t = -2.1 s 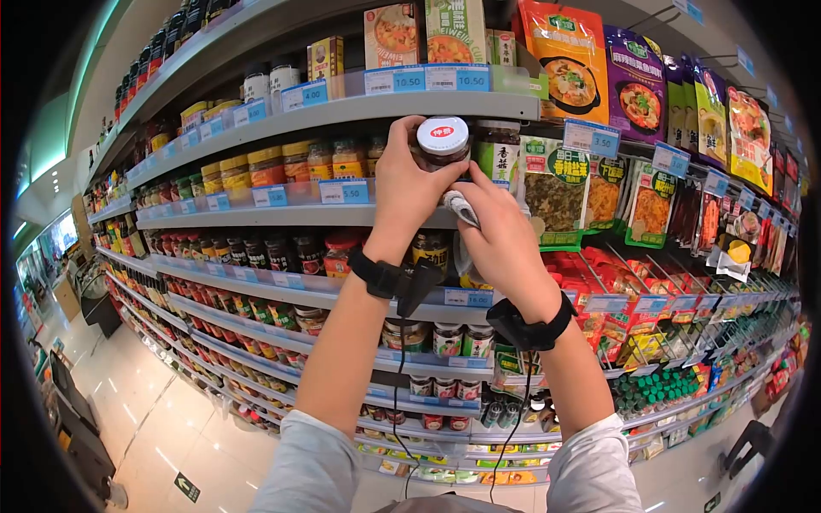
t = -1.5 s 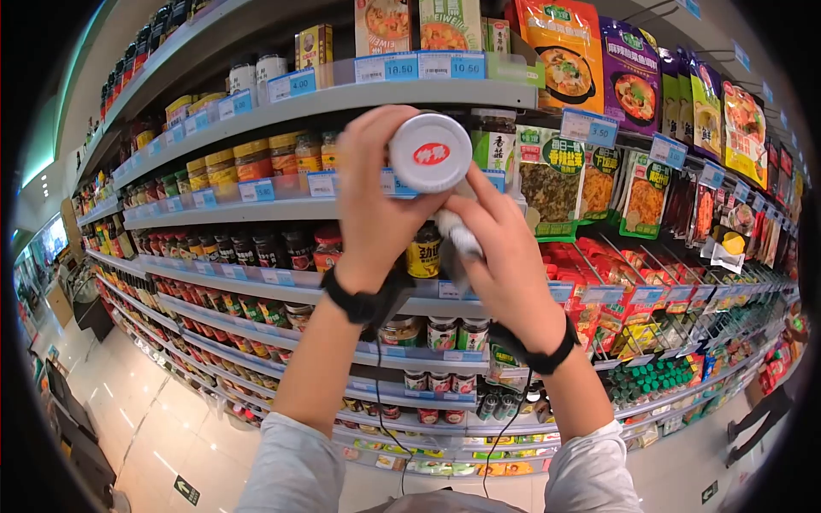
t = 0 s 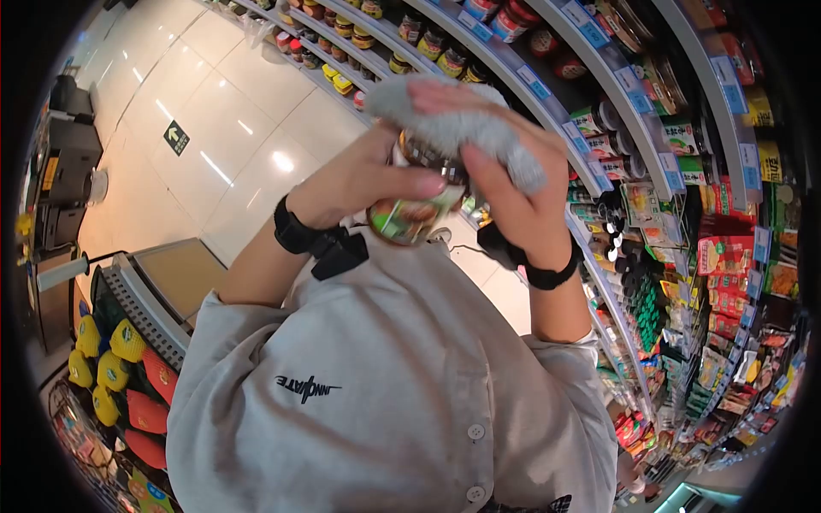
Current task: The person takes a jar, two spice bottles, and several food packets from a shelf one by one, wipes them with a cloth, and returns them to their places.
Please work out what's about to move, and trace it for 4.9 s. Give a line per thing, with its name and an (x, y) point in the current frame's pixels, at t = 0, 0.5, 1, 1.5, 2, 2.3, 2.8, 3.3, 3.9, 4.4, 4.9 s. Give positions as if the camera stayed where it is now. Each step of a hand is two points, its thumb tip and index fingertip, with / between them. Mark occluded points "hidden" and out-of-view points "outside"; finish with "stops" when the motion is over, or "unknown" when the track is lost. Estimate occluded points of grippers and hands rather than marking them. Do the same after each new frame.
white-lidded glass sauce jar with green label: (418, 190) (410, 84) (413, 85) (391, 103) (370, 83) (364, 85) (410, 68) (399, 111) (417, 88) (396, 80) (421, 121)
gray cleaning cloth: (459, 126) (519, 160) (511, 112) (509, 58) (429, 153) (485, 155) (449, 98) (458, 152) (473, 127) (441, 167) (465, 111)
left hand: (430, 208)/(467, 164) (448, 121)/(418, 42) (376, 43)/(424, 37) (355, 56)/(424, 59) (323, 45)/(395, 41) (318, 43)/(389, 41) (383, 71)/(423, 76) (362, 66)/(421, 70) (408, 84)/(400, 65) (406, 95)/(371, 52) (434, 129)/(416, 86)
right hand: (451, 158)/(435, 113) (529, 152)/(525, 125) (558, 96)/(538, 66) (543, 76)/(561, 30) (407, 222)/(383, 184) (497, 140)/(487, 134) (407, 134)/(409, 104) (482, 117)/(463, 109) (498, 113)/(480, 99) (481, 136)/(467, 127) (453, 104)/(444, 76)

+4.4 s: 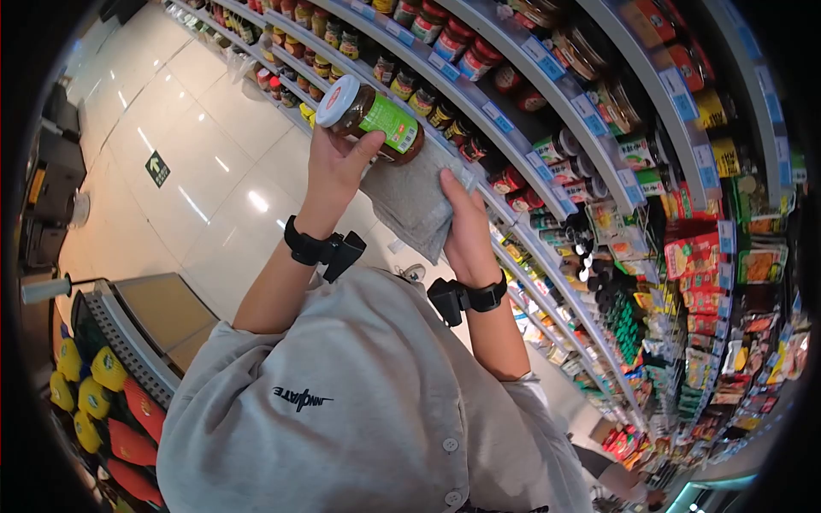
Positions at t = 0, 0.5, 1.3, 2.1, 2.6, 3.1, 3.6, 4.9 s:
white-lidded glass sauce jar with green label: (373, 121) (398, 156) (402, 165) (418, 175) (487, 150) (676, 136) hidden hidden
gray cleaning cloth: (413, 199) (433, 147) (440, 208) (418, 237) (545, 201) (650, 245) (799, 216) (781, 177)
left hand: (382, 134)/(351, 95) (406, 164)/(390, 126) (409, 167)/(398, 130) (424, 194)/(419, 134) (507, 176)/(508, 146) (701, 220)/(759, 151) unknown
right hand: (448, 169)/(435, 162) (422, 141)/(415, 116) (454, 163)/(432, 154) (469, 188)/(432, 180) (516, 218)/(560, 191) (648, 265)/(671, 226) unknown

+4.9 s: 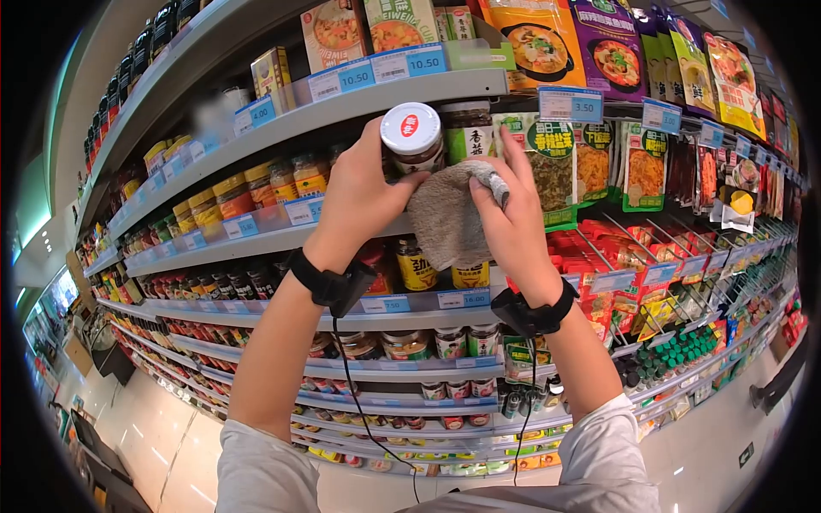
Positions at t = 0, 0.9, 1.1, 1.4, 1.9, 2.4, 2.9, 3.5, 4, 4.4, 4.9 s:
gray cleaning cloth: (452, 213) (443, 206) (455, 205) (452, 283) (461, 443) (470, 494) (558, 470) (640, 438) (642, 431) (642, 429) (637, 420)
left hand: (424, 173)/(402, 122) (423, 122)/(385, 127) (421, 122)/(385, 133) (415, 129)/(383, 129) (444, 447)/(444, 411) (463, 481)/(467, 462) (523, 453)/(522, 446) (602, 410)/(598, 406) (591, 380)/(587, 364) (589, 382)/(580, 364) (606, 380)/(597, 364)
right hand: (475, 185)/(474, 160) (461, 179)/(460, 154) (477, 181)/(474, 156) (474, 273)/(464, 244) (478, 432)/(469, 421) (499, 477)/(487, 475) (575, 456)/(563, 457) (651, 429)/(642, 433) (652, 425)/(643, 431) (652, 423)/(644, 430) (648, 412)/(640, 417)

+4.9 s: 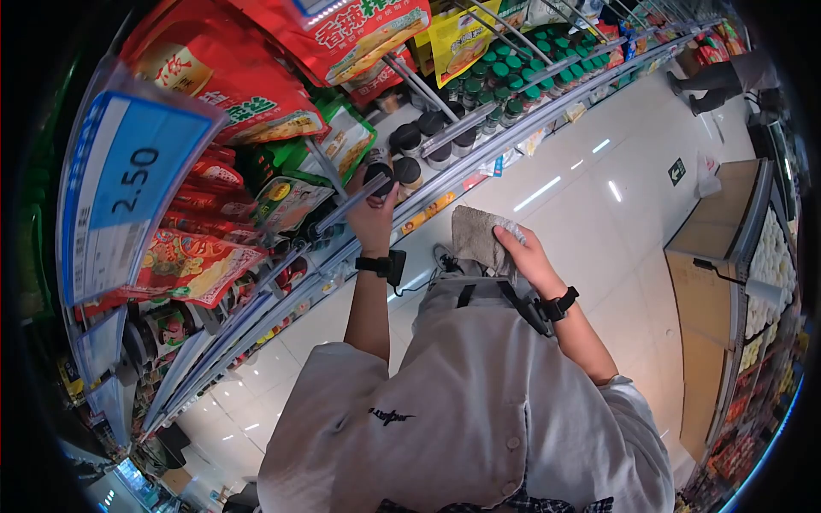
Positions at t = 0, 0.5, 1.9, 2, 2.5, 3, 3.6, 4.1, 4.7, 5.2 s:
gray cleaning cloth: (482, 240) (458, 266) (567, 252) (591, 264) (588, 276) (568, 300) (552, 333) (562, 267) (537, 256) (532, 300)
black-capped spice bottle with tan contents: (378, 181) (423, 240) (533, 283) (549, 277) (531, 283) (515, 284) (492, 281) (517, 282) (514, 280) (479, 295)
left hand: (398, 184)/(369, 168) (446, 245)/(409, 220) (570, 302)/(540, 261) (578, 293)/(561, 262) (508, 266)/(543, 253) (503, 285)/(517, 256) (465, 300)/(505, 264) (544, 283)/(511, 266) (511, 282)/(512, 255) (469, 304)/(478, 278)
right hand: (498, 229)/(488, 229) (455, 212)/(437, 217) (579, 247)/(545, 230) (617, 264)/(577, 240) (604, 280)/(575, 260) (561, 326)/(569, 282) (547, 363)/(536, 374) (570, 279)/(543, 246) (536, 266)/(512, 242) (530, 318)/(522, 281)

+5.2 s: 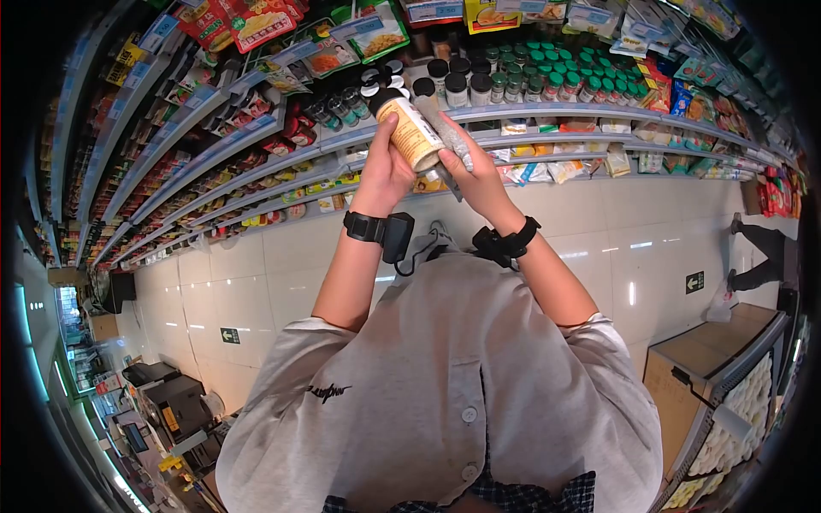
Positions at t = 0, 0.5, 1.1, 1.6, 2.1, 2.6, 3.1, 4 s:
gray cleaning cloth: (446, 139) (445, 161) (444, 169) (444, 189) (415, 147) (424, 118) (446, 101) (431, 85)
black-capped spice bottle with tan contents: (408, 130) (413, 111) (407, 123) (426, 126) (398, 93) (400, 49) (417, 53) (417, 64)
left hand: (392, 114)/(411, 108) (437, 118)/(406, 94) (375, 110)/(407, 105) (415, 132)/(405, 103) (378, 79)/(379, 83) (401, 70)/(390, 46) (421, 64)/(407, 52) (414, 80)/(408, 63)
right hand: (438, 154)/(442, 115) (460, 136)/(439, 128) (463, 139)/(449, 139) (463, 129)/(432, 138) (434, 103)/(413, 110) (440, 97)/(429, 102) (453, 78)/(444, 90) (426, 68)/(417, 71)

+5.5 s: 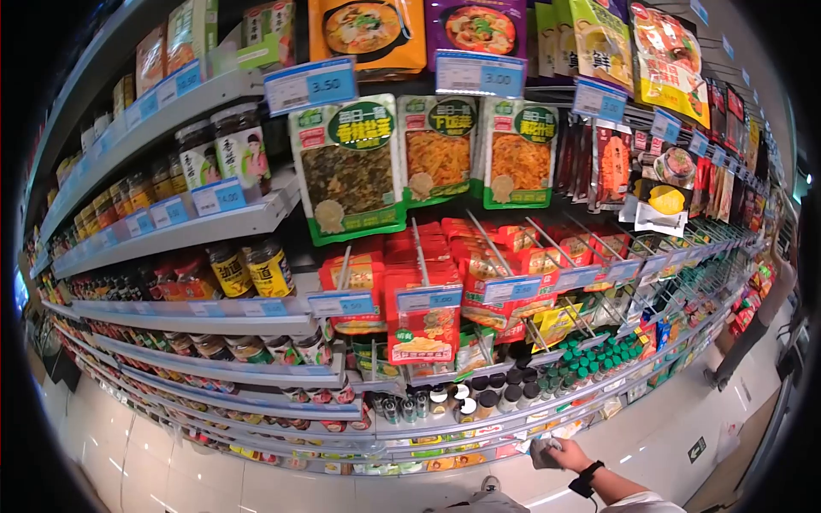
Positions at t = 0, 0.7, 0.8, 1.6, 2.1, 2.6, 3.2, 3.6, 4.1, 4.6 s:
gray cleaning cloth: (544, 453) (412, 247) (405, 233) (418, 214) (432, 319) (408, 494) (538, 458) (553, 467) (536, 495) outside
green and white pickled vegetable packet: (349, 169) (363, 157) (363, 155) (367, 167) (379, 215) (383, 424) (450, 419) (445, 431) (409, 472) (398, 478)
left hand: outside/(209, 512) (345, 247)/(311, 205) (345, 239)/(303, 209) (311, 222)/(317, 203) (321, 306)/(313, 261) (342, 473)/(372, 440) (477, 462)/(495, 442) (510, 478)/(520, 460) outside/(478, 488) outside/(463, 497)
right hand: (546, 450)/(547, 447) (394, 208)/(401, 204) (389, 197)/(401, 199) (420, 155)/(412, 163) (449, 241)/(417, 238) (418, 500)/(397, 481) (523, 490)/(510, 468) (541, 495)/(538, 474) outside outside

